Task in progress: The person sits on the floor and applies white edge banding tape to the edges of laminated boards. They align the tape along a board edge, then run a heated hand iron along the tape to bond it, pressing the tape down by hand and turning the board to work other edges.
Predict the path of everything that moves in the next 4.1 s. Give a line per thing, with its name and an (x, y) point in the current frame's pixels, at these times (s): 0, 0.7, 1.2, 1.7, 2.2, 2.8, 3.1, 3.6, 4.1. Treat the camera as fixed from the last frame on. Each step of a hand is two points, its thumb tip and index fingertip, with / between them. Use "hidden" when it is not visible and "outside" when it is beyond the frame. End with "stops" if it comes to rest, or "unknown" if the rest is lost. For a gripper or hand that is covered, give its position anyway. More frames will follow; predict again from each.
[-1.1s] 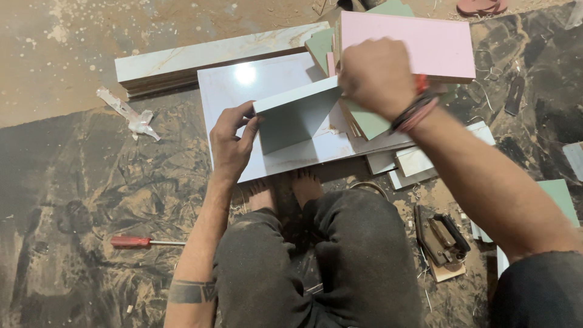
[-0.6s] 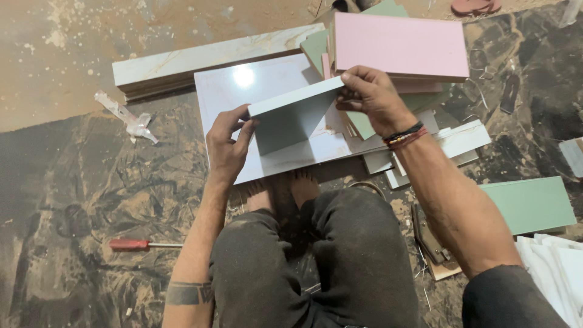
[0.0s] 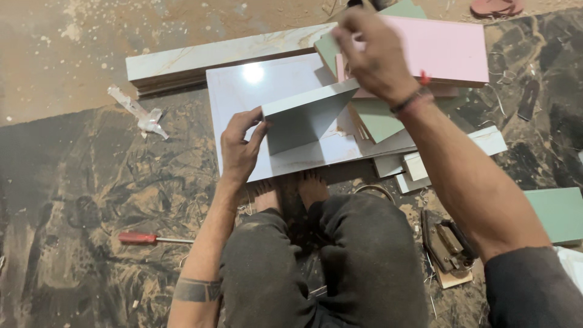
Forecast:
green laminated board: (305, 118) (300, 124) (304, 131) (339, 120) (288, 142) (289, 140) (301, 135) (310, 137) (311, 133)
white edge banding tape: (308, 97) (290, 105) (291, 116) (278, 120) (269, 132) (276, 135) (296, 128) (305, 130) (308, 126)
metal hand iron with black handle: (447, 244) (447, 244) (447, 244) (447, 244) (447, 244) (447, 244) (447, 244) (447, 244) (436, 237)
left hand: (268, 123)/(264, 106) (271, 121)/(269, 108) (274, 140)/(269, 127) (233, 143)/(235, 139) (216, 139)/(214, 130) (218, 151)/(218, 138) (284, 137)/(283, 126) (294, 137)/(292, 134) (298, 133)/(294, 132)
right hand: (338, 41)/(344, 50) (280, 79)/(285, 70) (290, 135)/(286, 96) (382, 116)/(386, 95) (345, 136)/(347, 123) (344, 127)/(341, 118) (341, 125)/(339, 115) (442, 171)/(451, 166) (429, 222)/(436, 219)

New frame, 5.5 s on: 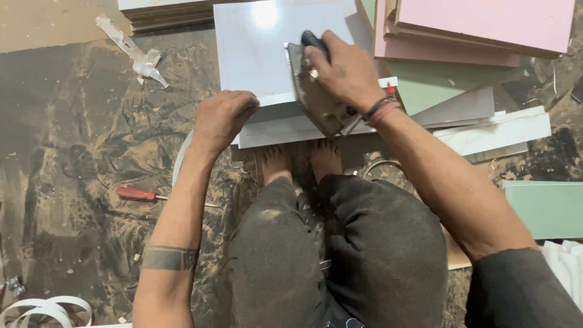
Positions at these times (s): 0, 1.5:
green laminated board: (284, 110) (305, 107)
white edge banding tape: (276, 98) (240, 105)
metal hand iron with black handle: (317, 88) (264, 97)
left hand: (256, 108)/(255, 105) (226, 113)/(221, 109)
right hand: (309, 49)/(324, 51) (258, 64)/(276, 56)

